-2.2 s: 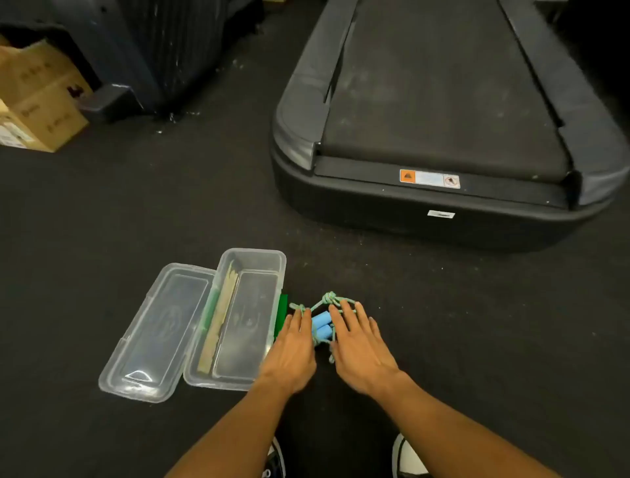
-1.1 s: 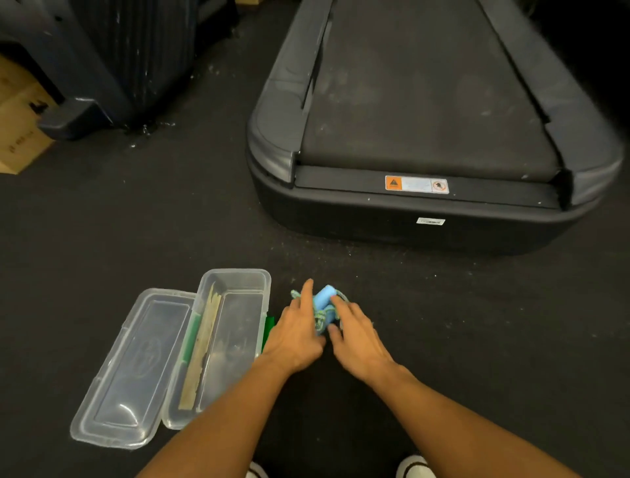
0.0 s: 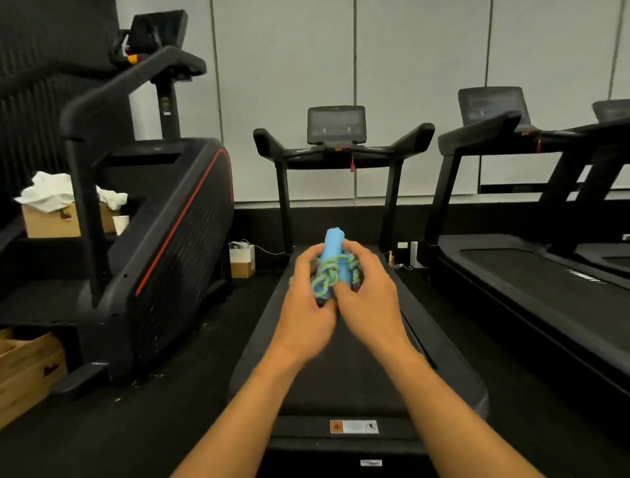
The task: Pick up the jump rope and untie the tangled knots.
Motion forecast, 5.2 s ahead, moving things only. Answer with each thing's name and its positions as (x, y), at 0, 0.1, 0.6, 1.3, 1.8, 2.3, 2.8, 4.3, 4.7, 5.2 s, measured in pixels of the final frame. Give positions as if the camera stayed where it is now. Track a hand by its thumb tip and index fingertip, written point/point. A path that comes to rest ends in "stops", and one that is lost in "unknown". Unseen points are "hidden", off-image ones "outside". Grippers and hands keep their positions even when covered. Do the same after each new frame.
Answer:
green jump rope with blue handles: (333, 268) (335, 269) (333, 259) (337, 273) (341, 285) (337, 284) (319, 295) (354, 278) (333, 250) (335, 255)
left hand: (336, 299)/(328, 248) (333, 292)/(325, 251) (332, 276)/(297, 233) (296, 280)/(316, 264) (297, 285)/(314, 264) (282, 254)/(283, 218) (238, 239)/(246, 187) (292, 304)/(302, 311) (283, 233)/(272, 250) (272, 238)/(264, 249)
right hand: (342, 285)/(340, 243) (338, 279)/(338, 245) (334, 248)/(343, 258) (358, 232)/(361, 249) (369, 246)/(370, 260) (348, 268)/(354, 276) (355, 262)/(356, 287) (391, 231)/(371, 227) (380, 234)/(364, 232) (353, 262)/(350, 231)

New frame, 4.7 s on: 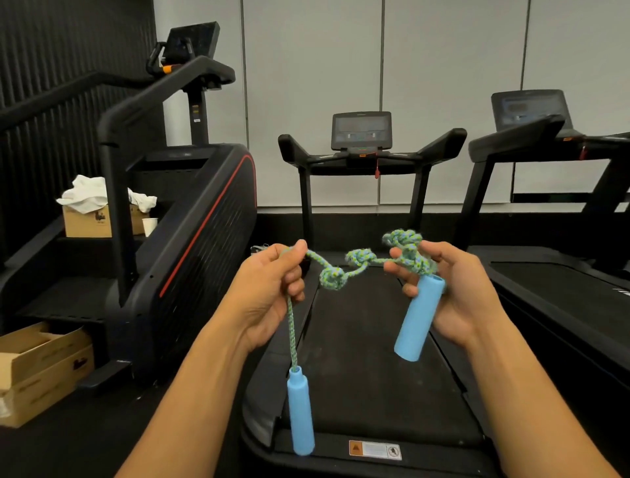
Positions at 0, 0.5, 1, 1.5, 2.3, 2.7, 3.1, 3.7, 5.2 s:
green jump rope with blue handles: (360, 262) (363, 267) (340, 312) (323, 316) (333, 316) (337, 320) (349, 315) (349, 313) (318, 321)
left hand: (307, 242)/(295, 261) (295, 247)/(286, 259) (316, 260)/(322, 238) (323, 261)/(321, 242) (324, 262)/(329, 250) (314, 252)/(328, 245) (325, 262)/(332, 253) (331, 262)/(329, 236) (320, 255)/(326, 243)
right hand: (413, 246)/(394, 243) (382, 276)/(379, 242) (387, 299)/(370, 270) (342, 287)/(338, 237) (337, 255)/(345, 232) (352, 243)/(331, 237) (355, 242)/(330, 250) (343, 260)/(344, 251) (327, 264)/(333, 267)

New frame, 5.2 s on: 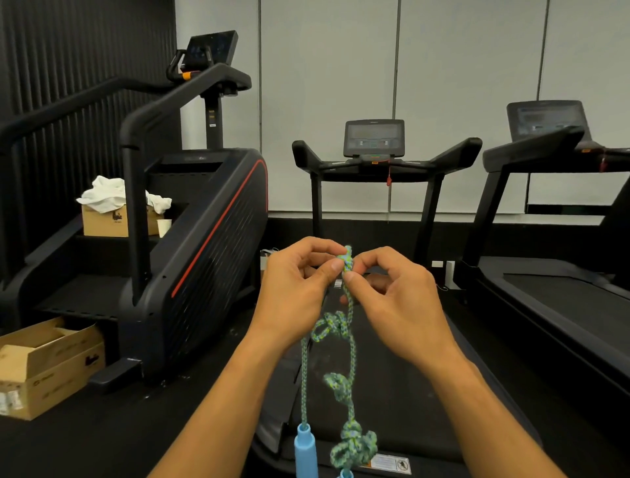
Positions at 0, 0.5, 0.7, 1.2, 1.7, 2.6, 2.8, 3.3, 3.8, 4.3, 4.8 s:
left hand: (339, 263)/(347, 251) (339, 262)/(347, 260) (339, 253)/(346, 253) (336, 255)/(349, 243) (333, 253)/(349, 245) (333, 253)/(346, 249) (337, 253)/(349, 251) (342, 252)/(354, 253) (347, 253)/(359, 254) (335, 253)/(347, 259) (342, 251)/(352, 256)
right hand: (347, 272)/(353, 275) (357, 285)/(359, 285) (347, 277)/(357, 272) (350, 275)/(352, 278) (337, 274)/(348, 274) (344, 272)/(348, 278) (349, 273)/(352, 277) (344, 270)/(356, 273) (355, 273)/(362, 279) (360, 257)/(360, 258) (354, 257)/(356, 249)

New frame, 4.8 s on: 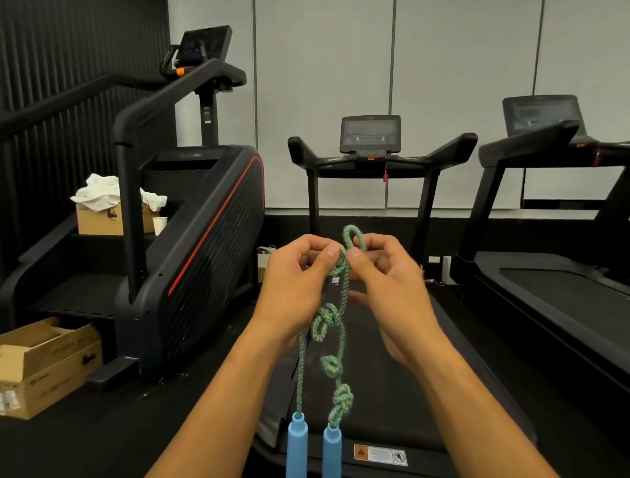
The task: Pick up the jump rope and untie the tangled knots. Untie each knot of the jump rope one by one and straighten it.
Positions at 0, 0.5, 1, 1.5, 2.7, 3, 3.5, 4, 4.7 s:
green jump rope with blue handles: (329, 321) (379, 334) (406, 342) (410, 334) (386, 337) (380, 340) (389, 332) (370, 324) (382, 314)
left hand: (335, 246)/(345, 250) (313, 243)/(334, 251) (297, 242)/(307, 243) (257, 231)/(275, 238) (312, 246)/(314, 246) (349, 274)/(354, 261) (321, 237)/(326, 241) (332, 247)/(352, 227) (352, 247)/(355, 221)
right hand: (347, 252)/(349, 244) (350, 275)/(336, 273) (383, 270)/(389, 268) (394, 250)/(400, 251) (363, 261)/(359, 261) (358, 261)/(364, 261) (371, 254)/(353, 241) (361, 281)/(340, 234) (367, 247)/(355, 249)

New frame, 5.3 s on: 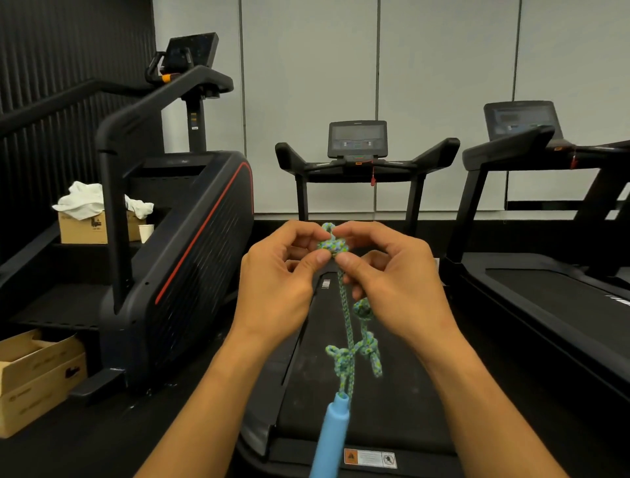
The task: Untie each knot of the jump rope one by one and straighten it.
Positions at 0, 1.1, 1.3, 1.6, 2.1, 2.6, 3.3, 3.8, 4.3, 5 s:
green jump rope with blue handles: (356, 317) (332, 337) (338, 335) (345, 332) (343, 334) (349, 334) (343, 334) (338, 338) (329, 337) (335, 336)
left hand: (328, 253)/(332, 237) (290, 229)/(293, 228) (316, 239)/(318, 231) (314, 257)/(323, 236) (323, 253)/(328, 249) (332, 261)/(341, 248) (329, 259)/(342, 252) (328, 263)/(339, 259) (324, 258)/(334, 252) (324, 250)/(335, 247)
right hand: (340, 258)/(332, 233) (322, 275)/(316, 264) (327, 262)/(325, 256) (328, 265)/(325, 247) (332, 263)/(328, 255) (335, 266)/(336, 259) (335, 265)/(335, 262) (334, 271)/(335, 268) (328, 273)/(334, 264) (340, 257)/(340, 261)

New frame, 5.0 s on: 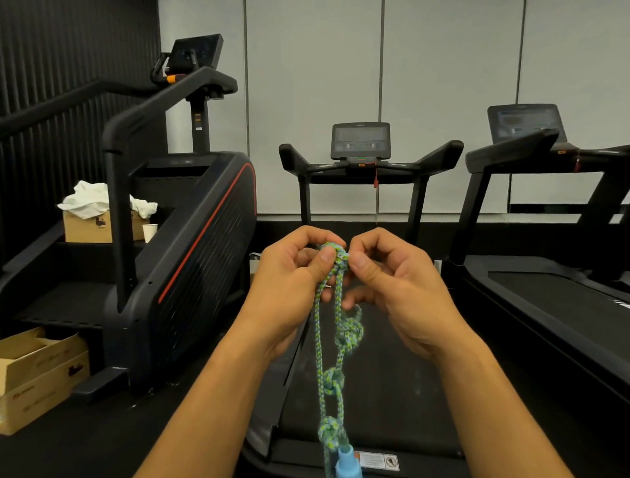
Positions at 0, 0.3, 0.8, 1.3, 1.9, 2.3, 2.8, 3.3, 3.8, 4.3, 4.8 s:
green jump rope with blue handles: (344, 337) (333, 339) (339, 331) (335, 336) (332, 342) (332, 336) (333, 341) (334, 341) (325, 337) (335, 345) (324, 345)
left hand: (332, 251)/(343, 249) (329, 258)/(340, 251) (327, 252)/(340, 249) (329, 259)/(343, 254) (329, 257)/(341, 254) (329, 261)/(345, 259) (325, 255)/(340, 254) (325, 254)/(339, 255) (326, 256)/(342, 256) (328, 255)/(344, 259) (316, 253)/(331, 261)
right hand: (348, 258)/(349, 262) (331, 269)/(342, 270) (342, 263)/(343, 267) (336, 263)/(340, 270) (335, 262)/(342, 278) (336, 268)/(339, 281) (340, 266)/(338, 279) (349, 269)/(345, 279) (332, 259)/(341, 272) (337, 263)/(336, 273) (332, 267)/(328, 276)

